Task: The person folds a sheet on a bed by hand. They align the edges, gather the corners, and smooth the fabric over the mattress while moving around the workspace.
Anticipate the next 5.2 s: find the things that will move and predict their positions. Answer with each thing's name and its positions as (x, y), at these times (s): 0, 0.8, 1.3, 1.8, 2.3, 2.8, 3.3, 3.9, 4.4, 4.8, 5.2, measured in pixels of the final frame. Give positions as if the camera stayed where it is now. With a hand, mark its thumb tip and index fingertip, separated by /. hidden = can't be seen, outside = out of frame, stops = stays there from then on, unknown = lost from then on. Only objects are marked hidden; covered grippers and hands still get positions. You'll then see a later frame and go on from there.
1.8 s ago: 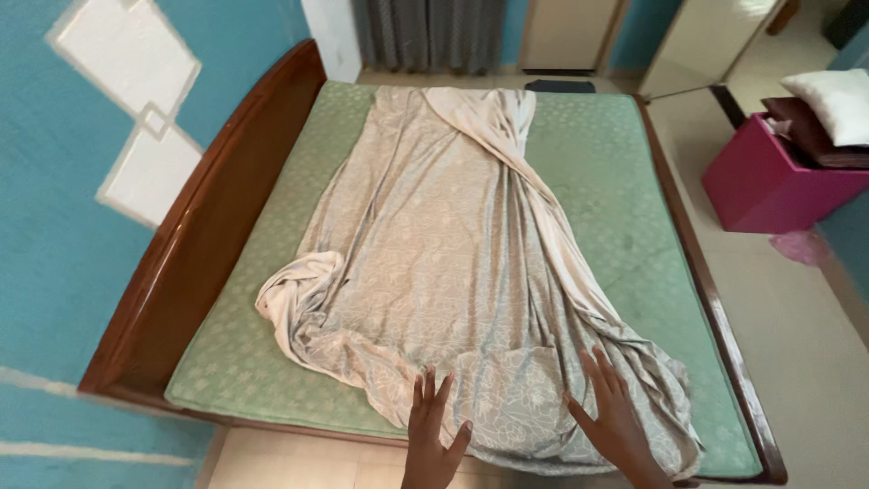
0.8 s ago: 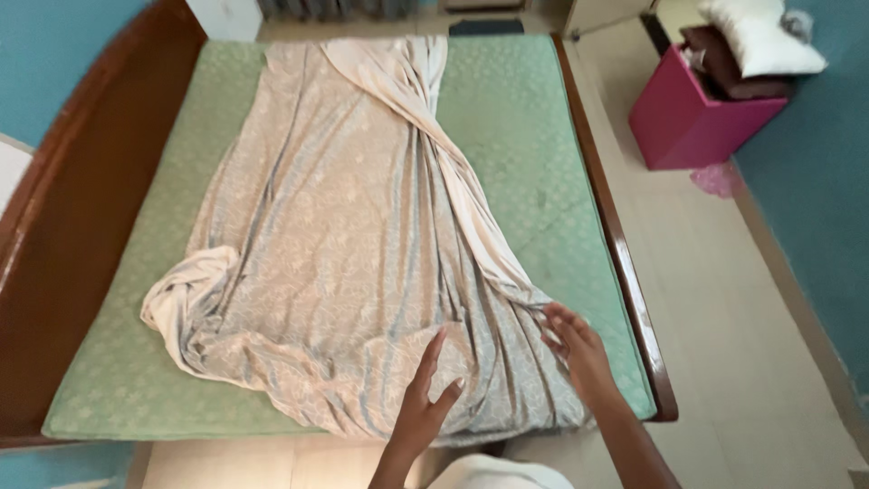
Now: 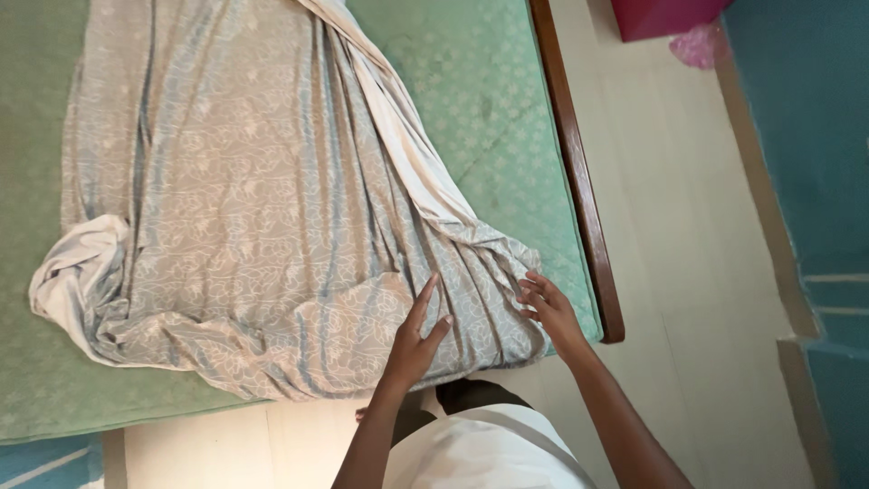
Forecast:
grey patterned bed sheet: (258, 190) (258, 190) (258, 190) (318, 220) (309, 201) (283, 174) (250, 168) (206, 183) (180, 191) stops
left hand: (451, 319)/(436, 276) (486, 297)/(462, 259) (477, 288)/(465, 248) (482, 333)/(470, 293) (503, 339)/(488, 292) (509, 330)/(493, 285) (469, 316)/(482, 299) (406, 332)/(431, 319) (398, 310)/(407, 294) (409, 311)/(409, 303) (397, 324)/(409, 298)
right hand: (530, 290)/(528, 274) (525, 268)/(527, 246) (527, 259)/(528, 241) (532, 267)/(533, 266) (547, 286)/(540, 278) (505, 298)/(518, 256) (495, 284)/(505, 239) (488, 244)/(479, 219) (421, 282)/(406, 268) (373, 323)/(356, 317) (414, 278)/(401, 276)

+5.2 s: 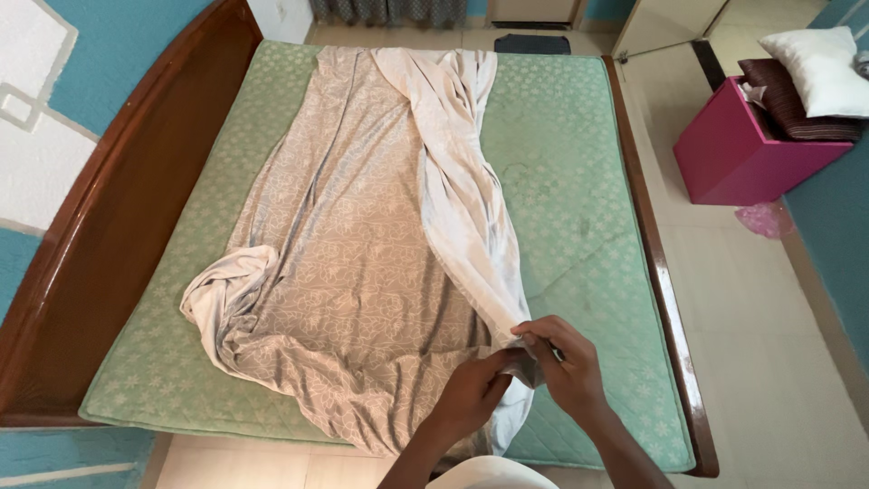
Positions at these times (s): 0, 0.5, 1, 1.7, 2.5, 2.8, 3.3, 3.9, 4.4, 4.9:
grey patterned bed sheet: (373, 247) (378, 252) (379, 251) (373, 250) (344, 241) (336, 240) (327, 240) (356, 240) (374, 236) (389, 237)
left hand: (506, 378)/(518, 358) (492, 351)/(493, 350) (482, 345)/(480, 322) (465, 348)/(465, 337) (497, 349)/(503, 338) (463, 340)/(462, 315) (428, 328)/(419, 320) (423, 288)/(427, 283) (485, 294)/(483, 297) (517, 294)/(515, 289)
right hand: (531, 337)/(521, 333) (502, 363)/(501, 317) (531, 348)/(523, 327) (603, 315)/(588, 292) (506, 354)/(495, 322) (509, 334)/(484, 309) (532, 289)/(525, 263) (561, 299)/(556, 279) (572, 266)/(559, 264) (514, 317)/(511, 280)

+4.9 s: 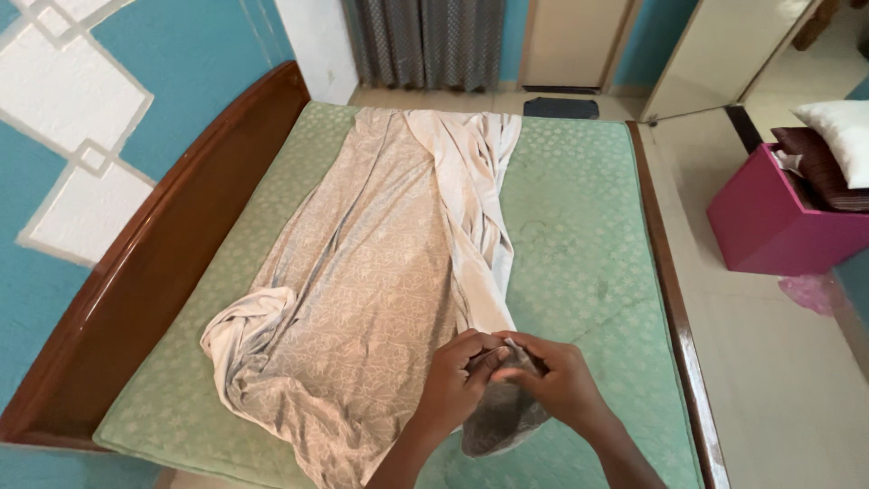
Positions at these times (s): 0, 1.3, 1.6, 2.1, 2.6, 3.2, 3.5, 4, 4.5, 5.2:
grey patterned bed sheet: (391, 288) (350, 270) (339, 261) (342, 264) (351, 268) (344, 272) (339, 271) stops
left hand: (504, 354)/(503, 348) (378, 329)/(383, 316) (346, 315)/(357, 301) (368, 312)/(378, 301) (456, 405)/(472, 391) (443, 368)/(435, 354) (439, 362)/(435, 346) (428, 344)/(432, 330) (424, 338)/(425, 327) (421, 336)/(416, 322)
right hand: (504, 377)/(505, 338) (555, 338)/(564, 322) (571, 332)/(578, 323) (612, 363)/(622, 353) (530, 340)/(530, 335) (442, 356)/(454, 337) (456, 346)/(457, 342) (453, 337)/(459, 331) (465, 331)/(465, 313) (458, 341)/(455, 324)

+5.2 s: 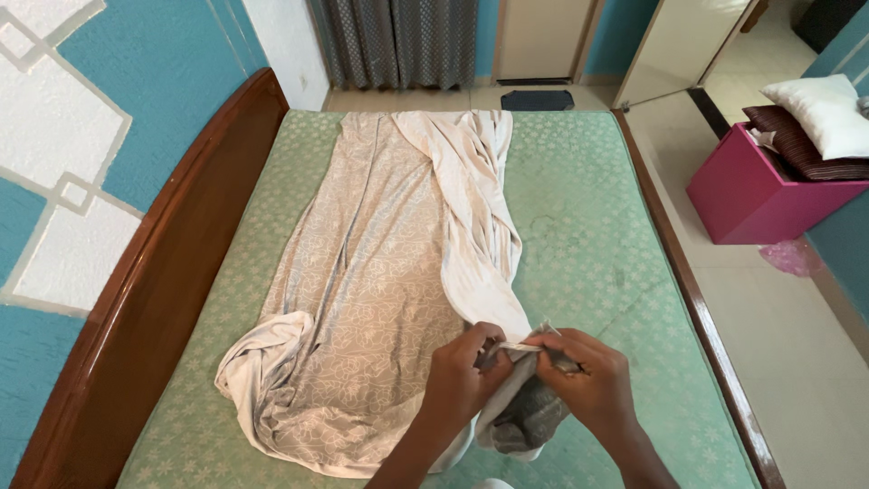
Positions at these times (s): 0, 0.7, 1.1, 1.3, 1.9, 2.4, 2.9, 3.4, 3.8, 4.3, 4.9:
left hand: (506, 355)/(498, 341) (434, 349)/(448, 351) (514, 404)/(518, 397) (530, 389)/(529, 377) (519, 368)/(520, 356) (504, 370)/(504, 357) (447, 343)/(448, 338) (460, 360)/(465, 360) (525, 391)/(527, 376) (525, 370)/(520, 357) (524, 379)/(519, 356)
right hand: (543, 355)/(538, 338) (635, 338)/(629, 317) (578, 376)/(576, 345) (540, 410)/(531, 368) (528, 376)/(526, 351) (549, 372)/(540, 352) (615, 359)/(609, 340) (612, 352)/(607, 331) (551, 387)/(548, 335) (526, 395)/(532, 355) (554, 370)/(555, 352)

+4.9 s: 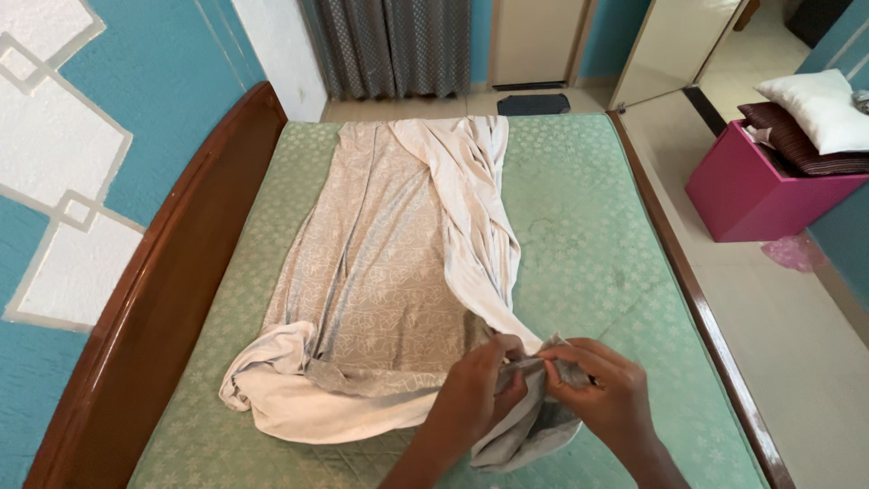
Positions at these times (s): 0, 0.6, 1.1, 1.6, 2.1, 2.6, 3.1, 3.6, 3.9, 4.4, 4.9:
left hand: (520, 378)/(514, 355) (455, 360)/(456, 339) (444, 350)/(439, 339) (450, 346)/(444, 345) (523, 374)/(518, 367) (524, 367)/(512, 364) (529, 382)/(520, 368) (465, 370)/(461, 350) (438, 370)/(433, 353) (466, 366)/(442, 352) (517, 390)/(520, 380)
right hand: (550, 368)/(551, 350) (616, 339)/(622, 324) (629, 384)/(629, 365) (621, 380)/(617, 361) (533, 397)/(536, 347) (531, 384)/(522, 347) (545, 377)/(534, 354) (603, 354)/(599, 338) (637, 342)/(636, 326) (644, 351)/(640, 332) (554, 380)/(561, 332)

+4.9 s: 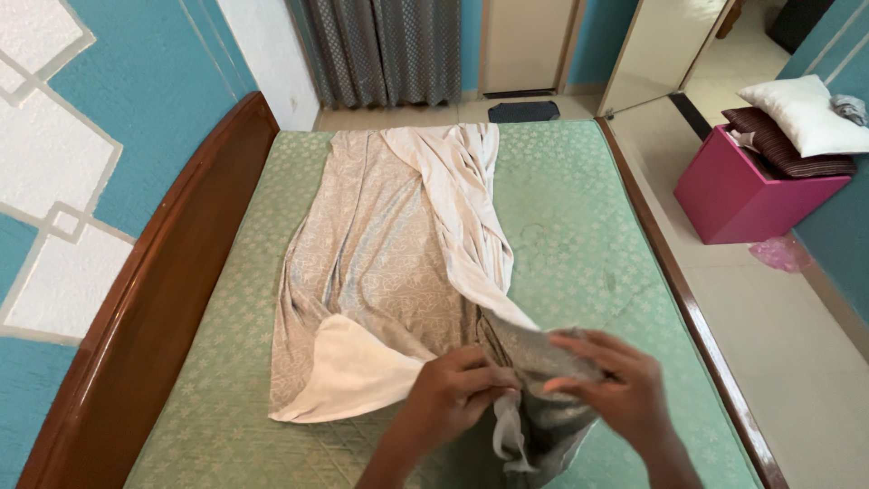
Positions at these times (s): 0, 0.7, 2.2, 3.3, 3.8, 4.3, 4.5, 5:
grey patterned bed sheet: (402, 292) (403, 289) (414, 284) (412, 285) (413, 285) (427, 285) stops
left hand: (509, 395)/(512, 384) (520, 378)/(520, 369) (484, 377)/(474, 370) (514, 386)/(505, 379) (458, 361)/(445, 359) (444, 363)/(425, 369) (447, 361)/(425, 371) (472, 363)/(450, 376)
right hand: (546, 384)/(553, 336) (536, 378)/(527, 354) (629, 354)/(619, 334) (532, 379)/(521, 364) (582, 362)/(575, 343) (646, 341)/(642, 327) (638, 342)/(630, 326) (577, 361)/(583, 327)

